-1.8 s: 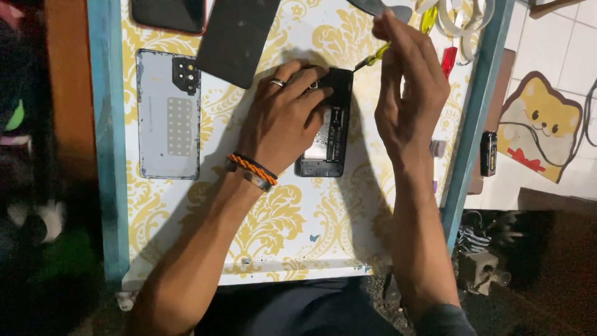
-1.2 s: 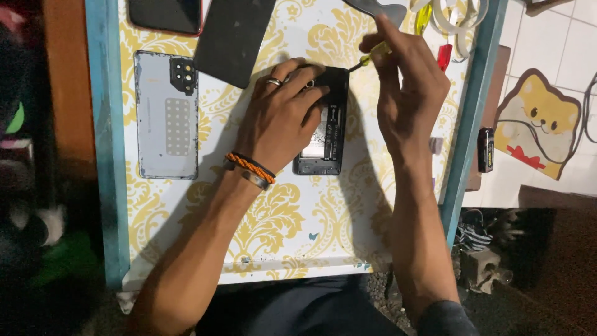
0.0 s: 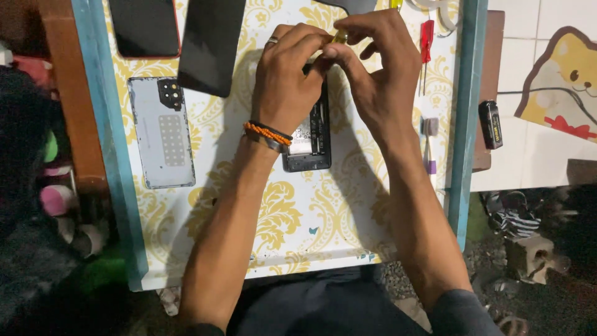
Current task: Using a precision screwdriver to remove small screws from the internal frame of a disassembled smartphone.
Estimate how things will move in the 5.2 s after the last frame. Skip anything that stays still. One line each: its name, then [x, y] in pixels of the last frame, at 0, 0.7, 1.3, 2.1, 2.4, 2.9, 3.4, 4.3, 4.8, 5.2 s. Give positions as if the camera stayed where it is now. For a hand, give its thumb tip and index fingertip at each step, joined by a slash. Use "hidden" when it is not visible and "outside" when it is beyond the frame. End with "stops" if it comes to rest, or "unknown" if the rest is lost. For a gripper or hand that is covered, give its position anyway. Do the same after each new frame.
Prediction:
yellow-handled screwdriver with black shaft sleeve: [338, 40] [343, 39] [346, 40] [338, 41] [345, 42] hidden hidden [338, 47] [352, 41] [341, 39]
left hand: [330, 50]/[332, 48] [315, 60]/[331, 50] [342, 57]/[337, 48] [312, 62]/[333, 46] [331, 58]/[335, 49] [331, 61]/[329, 54] [337, 60]/[325, 58] [328, 52]/[339, 47] [340, 57]/[335, 50] [316, 52]/[335, 41]
right hand: [326, 39]/[340, 29] [336, 43]/[336, 23] [329, 42]/[346, 35] [339, 44]/[333, 20] [332, 41]/[353, 40] [335, 40]/[357, 41] [333, 37]/[352, 43] [319, 47]/[322, 31] [329, 42]/[338, 36] [334, 42]/[335, 31]

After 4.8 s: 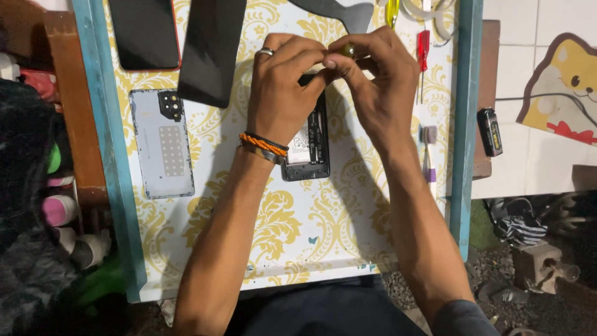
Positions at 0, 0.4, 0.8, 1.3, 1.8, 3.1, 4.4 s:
yellow-handled screwdriver with black shaft sleeve: [347, 52] [337, 50] [333, 54] [331, 60] [330, 56] [514, 84] [446, 171]
left hand: [337, 67]/[331, 61] [313, 63]/[331, 53] [317, 64]/[325, 61] [310, 75]/[327, 63] [303, 107]/[304, 73] [306, 111]/[302, 75] [303, 113]/[305, 76]
right hand: [325, 54]/[334, 48] [329, 54]/[330, 43] [319, 59]/[341, 54] [331, 58]/[324, 50] [324, 50]/[332, 43] [562, 65]/[579, 70] [472, 177]/[461, 169]

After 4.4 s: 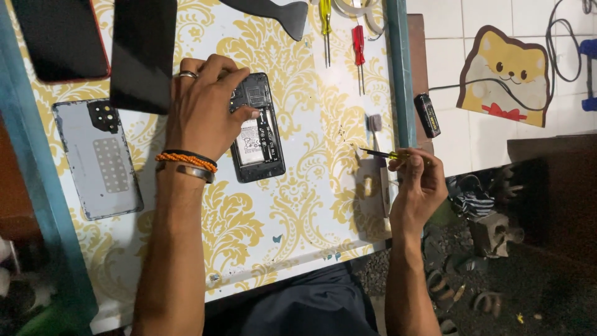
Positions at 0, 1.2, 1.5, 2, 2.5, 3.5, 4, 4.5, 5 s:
yellow-handled screwdriver with black shaft sleeve: [394, 156] [324, 128] [327, 132] [327, 134] [327, 131] [324, 126] [328, 108] [245, 61] [240, 64]
left hand: [254, 114]/[251, 77] [269, 132]/[270, 122] [271, 133]/[272, 121] [270, 131]/[272, 121] [272, 131]/[273, 121] [275, 125]/[276, 118] [237, 105]/[235, 81] [236, 113]/[217, 83] [234, 115]/[217, 84]
right hand: [416, 158]/[407, 152] [365, 131]/[349, 123] [370, 134]/[352, 127] [369, 137]/[354, 129] [370, 130]/[353, 123] [343, 122]/[348, 119] [364, 95]/[355, 90] [249, 44]/[255, 42] [243, 49]/[248, 44]

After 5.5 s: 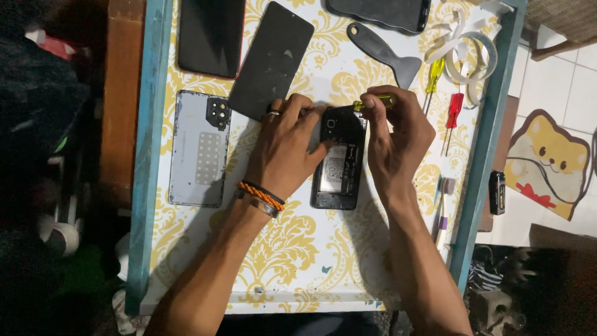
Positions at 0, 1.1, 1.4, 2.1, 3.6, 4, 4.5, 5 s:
yellow-handled screwdriver with black shaft sleeve: [361, 105] [352, 101] [355, 102] [356, 98] [353, 92] [350, 95] [352, 90] [361, 91]
left hand: [331, 142]/[323, 112] [320, 119]/[325, 89] [335, 101]/[341, 104] [341, 96]/[348, 105] [326, 101]/[345, 94] [341, 95]/[348, 98] [345, 98]/[348, 99] [351, 101]/[354, 98]
right hand: [370, 95]/[374, 90] [327, 95]/[365, 97] [328, 103]/[363, 98] [364, 93]/[358, 69] [358, 93]/[355, 74] [355, 91]/[356, 69] [358, 88]/[364, 69] [355, 91]/[363, 79]

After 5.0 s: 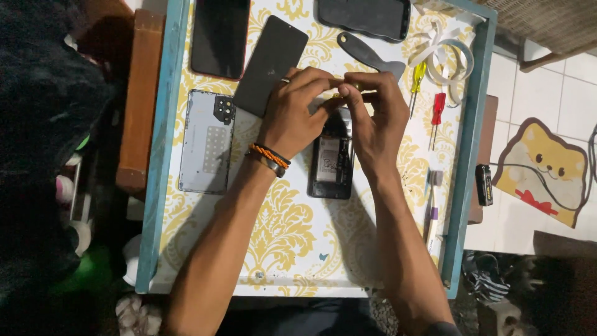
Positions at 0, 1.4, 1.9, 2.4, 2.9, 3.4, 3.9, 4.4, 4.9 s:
yellow-handled screwdriver with black shaft sleeve: [349, 85] [343, 88] [341, 90] [347, 86] [345, 87] [404, 90] [457, 200] [452, 204] [457, 203]
left hand: [341, 95]/[343, 92] [314, 105]/[333, 96] [330, 96]/[339, 92] [326, 94]/[337, 90] [322, 95]/[336, 93] [339, 93]/[344, 77] [323, 91]/[339, 86] [321, 91]/[338, 85] [347, 105]/[357, 98]
right hand: [343, 84]/[349, 73] [335, 88]/[338, 80] [342, 91]/[341, 78] [342, 91]/[341, 76] [336, 87]/[347, 85] [414, 87]/[428, 70] [478, 206]/[478, 198] [466, 207]/[469, 201] [476, 208]/[481, 202]

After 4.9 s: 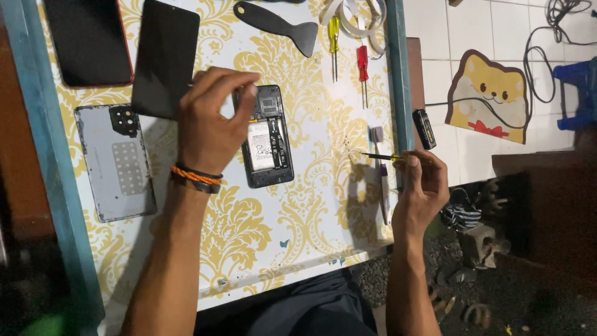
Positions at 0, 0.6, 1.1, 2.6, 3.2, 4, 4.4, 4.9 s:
yellow-handled screwdriver with black shaft sleeve: [396, 158] [395, 169] [393, 170] [398, 172] [407, 177] [410, 188] stops
left hand: [252, 84]/[260, 75] [349, 167]/[349, 157] [351, 166]/[351, 164] [360, 170]/[356, 164] [361, 167]/[364, 161] [367, 175]/[366, 168] stops
right hand: [413, 158]/[417, 150] [422, 169]/[424, 159] [419, 170]/[420, 159] [425, 173]/[424, 161] [437, 180]/[439, 169] [441, 196]/[448, 185] [440, 194]/[446, 183] [433, 194]/[445, 185]

